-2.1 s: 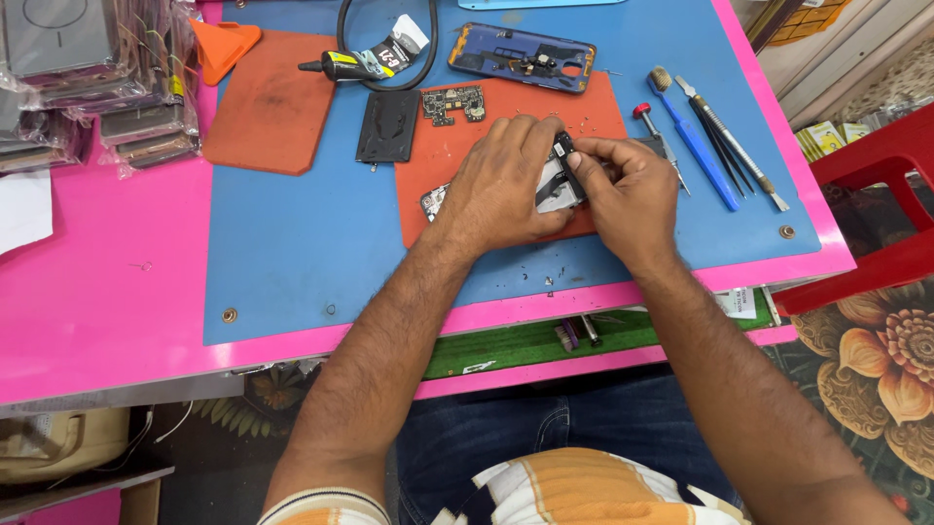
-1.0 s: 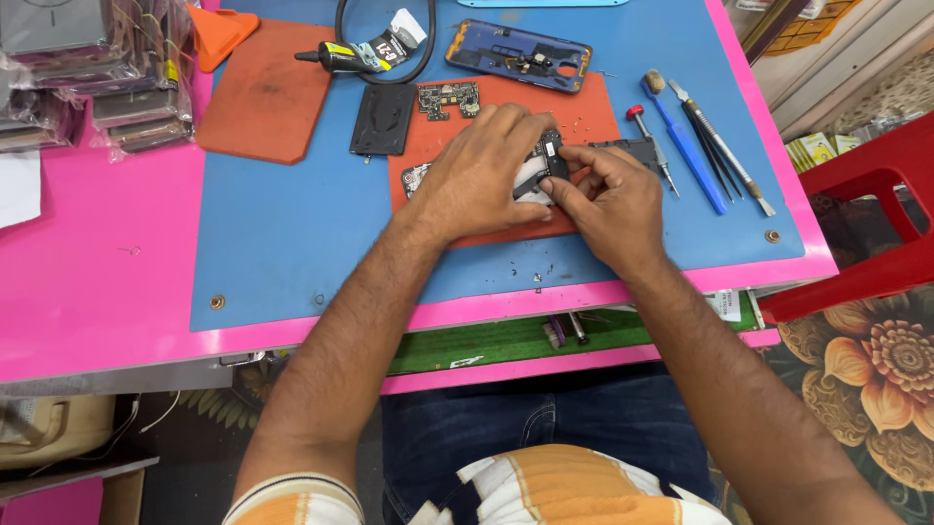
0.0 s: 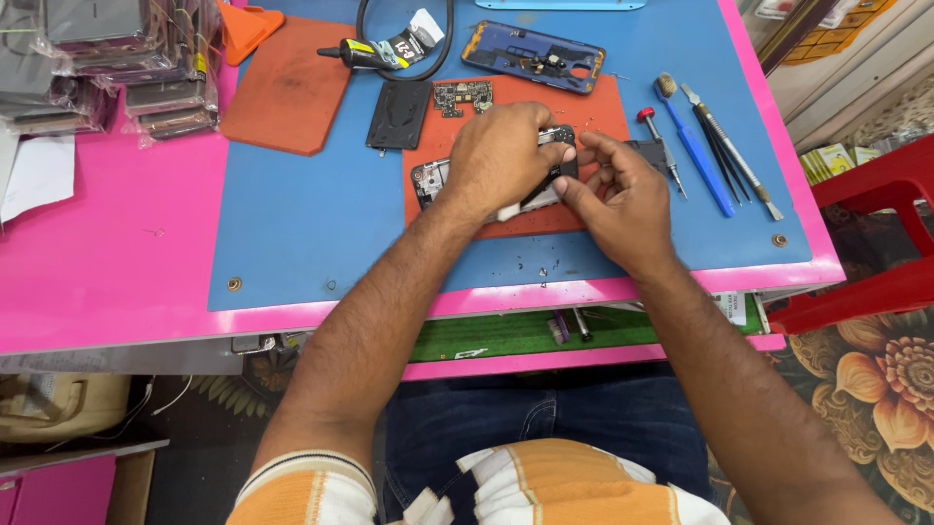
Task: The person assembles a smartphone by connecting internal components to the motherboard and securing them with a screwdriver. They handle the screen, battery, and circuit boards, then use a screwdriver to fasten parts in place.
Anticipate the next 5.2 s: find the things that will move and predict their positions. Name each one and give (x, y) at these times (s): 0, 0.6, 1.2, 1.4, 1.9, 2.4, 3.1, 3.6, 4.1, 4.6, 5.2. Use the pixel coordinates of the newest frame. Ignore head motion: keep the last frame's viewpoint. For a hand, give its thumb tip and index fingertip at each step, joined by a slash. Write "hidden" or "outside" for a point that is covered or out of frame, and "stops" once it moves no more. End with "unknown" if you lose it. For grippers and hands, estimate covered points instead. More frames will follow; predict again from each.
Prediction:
red-capped precision screwdriver: (661, 147) (661, 147) (661, 147) (661, 147) (661, 147) (661, 147) (661, 147) (670, 144) (691, 47) (632, 120) (609, 127)
small black speaker module: (568, 163) (571, 158) (575, 158) (580, 163) (580, 163) (582, 182) (578, 173) (567, 190) stops
left hand: (572, 155)/(546, 135) (567, 138)/(549, 118) (578, 139)/(561, 131) (582, 149)/(574, 140) (580, 148)/(577, 143) (593, 252)/(594, 143) (559, 212)/(574, 153) (557, 229)/(562, 166) (559, 232)/(560, 170) (551, 233)/(553, 174) (547, 235)/(555, 181)
right hand: (560, 180)/(579, 136) (575, 176)/(576, 144) (573, 180)/(577, 146) (574, 180)/(572, 153) (576, 179)/(570, 159) (586, 168)/(574, 160) (586, 168)/(573, 155) (663, 121)/(676, 97) (667, 56)/(661, 32) (602, 122)/(597, 107) (568, 146)/(567, 124)

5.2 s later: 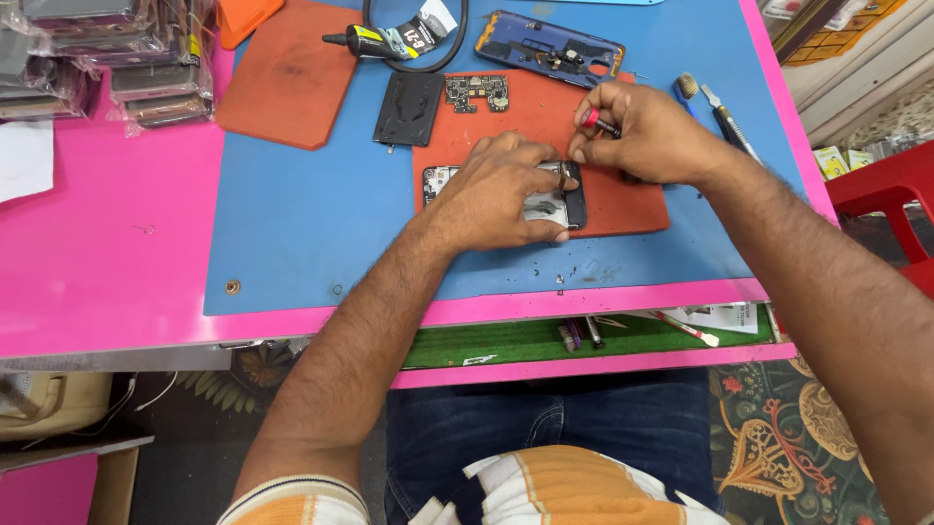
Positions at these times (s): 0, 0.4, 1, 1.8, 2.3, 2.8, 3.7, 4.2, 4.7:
red-capped precision screwdriver: (625, 136) (625, 138) (609, 129) (607, 131) (644, 102) (614, 113) (597, 112) (598, 102) (600, 103)
small black speaker module: (575, 204) (575, 204) (575, 204) (574, 203) (575, 203) (575, 205) (572, 193) stops
left hand: (559, 246)/(568, 190) (560, 247)/(571, 189) (562, 246)/(569, 189) (561, 247)/(568, 188) (560, 247)/(570, 189) (562, 249)/(571, 191) (557, 230)/(561, 179) (557, 221)/(561, 166) (558, 221)/(558, 167)
right hand: (582, 153)/(581, 131) (582, 161)/(583, 135) (580, 160)/(573, 123) (577, 163)/(565, 135) (644, 79)/(697, 29) (611, 95)/(655, 68) (578, 95)/(623, 67) (584, 79)/(628, 51) (587, 78)/(629, 51)

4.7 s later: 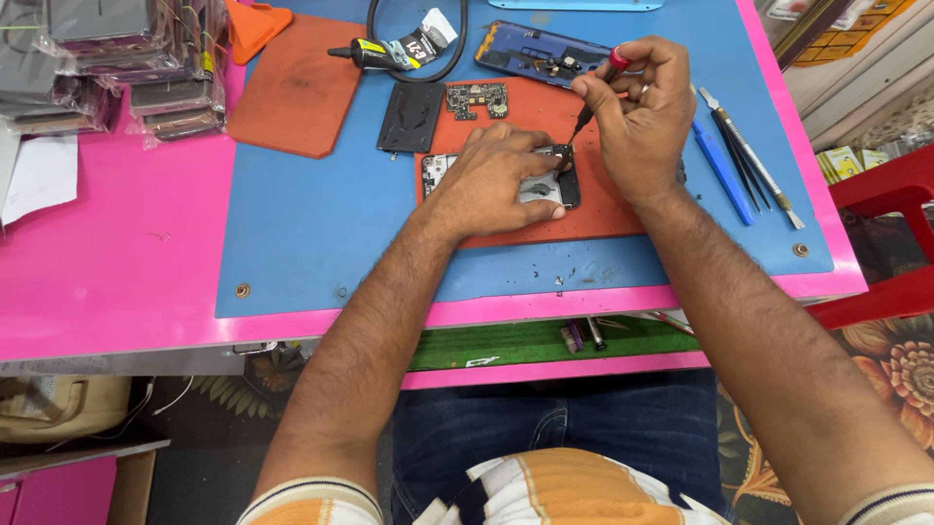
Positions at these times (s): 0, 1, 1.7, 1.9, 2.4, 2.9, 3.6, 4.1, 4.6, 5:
red-capped precision screwdriver: (594, 102) (581, 105) (584, 101) (586, 105) (583, 106) (583, 102) (584, 105) (579, 103) (640, 71) (645, 106)
right hand: (582, 78)/(623, 51) (576, 88)/(604, 63) (585, 81)/(608, 61) (582, 80)/(610, 58) (572, 80)/(607, 64) (579, 79)/(608, 61) (570, 85)/(607, 56) (563, 94)/(599, 57) (632, 56)/(661, 23) (610, 114)/(606, 77)

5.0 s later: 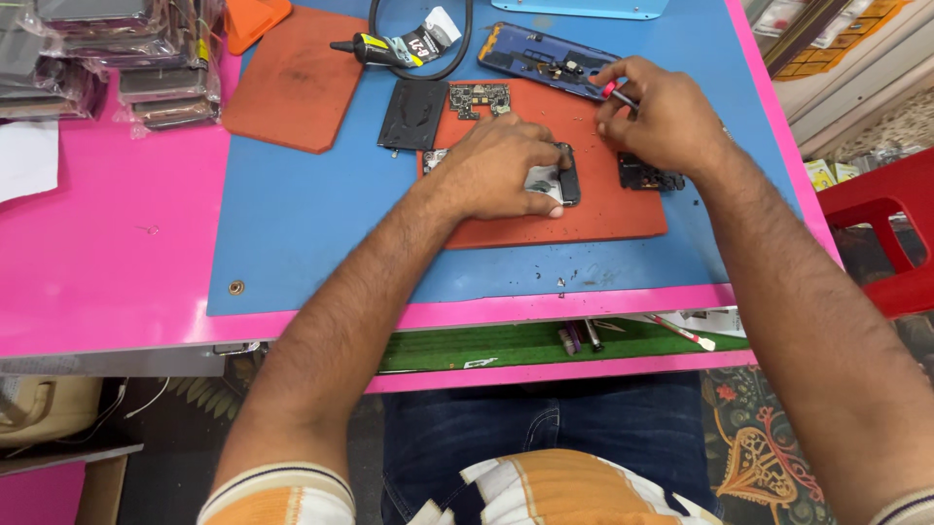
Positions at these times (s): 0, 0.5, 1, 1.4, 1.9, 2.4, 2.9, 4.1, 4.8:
red-capped precision screwdriver: (644, 112) (621, 125) (596, 129) (592, 129) (602, 90) (608, 91) (601, 95) (584, 103) (598, 98)
right hand: (609, 119)/(606, 82) (596, 127)/(595, 103) (567, 145)/(562, 110) (567, 143)/(560, 113) (598, 93)/(583, 41) (603, 78)/(652, 39) (593, 90)/(637, 50) (566, 101)/(608, 54) (581, 89)/(633, 51)

